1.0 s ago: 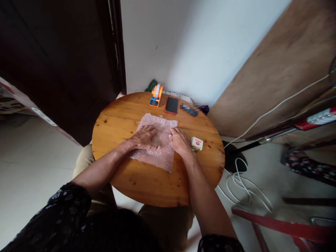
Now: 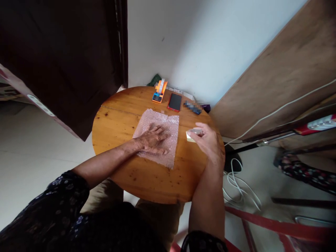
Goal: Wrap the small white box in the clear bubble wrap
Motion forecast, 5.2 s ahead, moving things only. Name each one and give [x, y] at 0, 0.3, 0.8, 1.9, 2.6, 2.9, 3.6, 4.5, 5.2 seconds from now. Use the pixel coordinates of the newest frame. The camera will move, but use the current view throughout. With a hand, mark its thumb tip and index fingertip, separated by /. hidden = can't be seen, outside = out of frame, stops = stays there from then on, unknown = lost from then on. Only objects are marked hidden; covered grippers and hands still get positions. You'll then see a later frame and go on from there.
small white box with red logo: [193, 134] [170, 133] [168, 135] [157, 132] stops
clear pinkish bubble wrap sheet: [157, 138] [157, 138] [157, 138] [157, 138] [157, 138] [157, 138] [155, 129] [161, 129] [160, 129]
right hand: [186, 133]/[191, 124] [166, 136]/[168, 123] [168, 139]/[168, 124] [159, 139]/[159, 124] [158, 140]/[158, 125] [163, 135]/[165, 124] [161, 142]/[159, 147] [170, 132]/[171, 124] [171, 130]/[171, 124]

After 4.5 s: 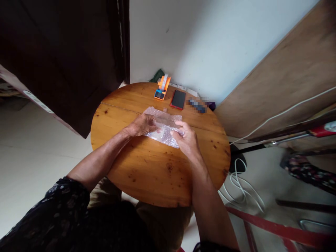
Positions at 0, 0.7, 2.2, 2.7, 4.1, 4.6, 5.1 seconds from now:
left hand: [161, 131]/[153, 127] [160, 131]/[158, 125] [147, 124]/[146, 123] [156, 125]/[157, 123] [162, 132]/[163, 132] stops
right hand: [172, 131]/[173, 123] [174, 129]/[173, 123] [154, 135]/[151, 131] [159, 139]/[156, 130] [171, 134]/[180, 126] [169, 134]/[178, 123] [168, 129]/[174, 122]

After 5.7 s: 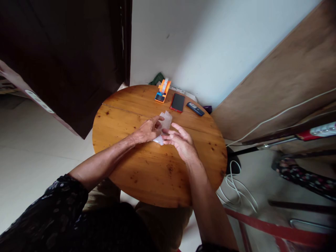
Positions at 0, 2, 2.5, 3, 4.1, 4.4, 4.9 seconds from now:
left hand: [160, 132]/[165, 122] [157, 135]/[163, 131] [158, 135]/[164, 130] [159, 135]/[164, 132] [160, 136]/[165, 133] [160, 137]/[167, 132] [160, 135]/[164, 130]

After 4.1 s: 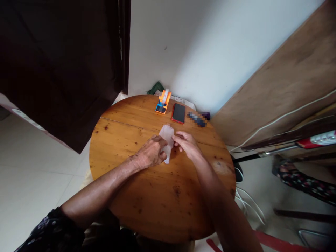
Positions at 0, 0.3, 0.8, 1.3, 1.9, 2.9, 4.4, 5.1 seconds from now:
clear pinkish bubble wrap sheet: [166, 143] [168, 140] [168, 141] [165, 150] [162, 154] [161, 148] [163, 150] [161, 149]
left hand: [163, 152]/[167, 148] [163, 153]/[169, 147] [162, 150]/[166, 144] [160, 151]/[165, 136] [156, 160]/[163, 149] [162, 145]/[158, 148] [163, 152]/[166, 133] [163, 145]/[162, 135]
right hand: [170, 136]/[173, 133] [168, 136]/[168, 135] [166, 137]/[167, 136] [169, 150]/[167, 151] [165, 157]/[160, 147] [162, 155]/[161, 135] [169, 136]/[168, 140] [165, 139]/[161, 141]

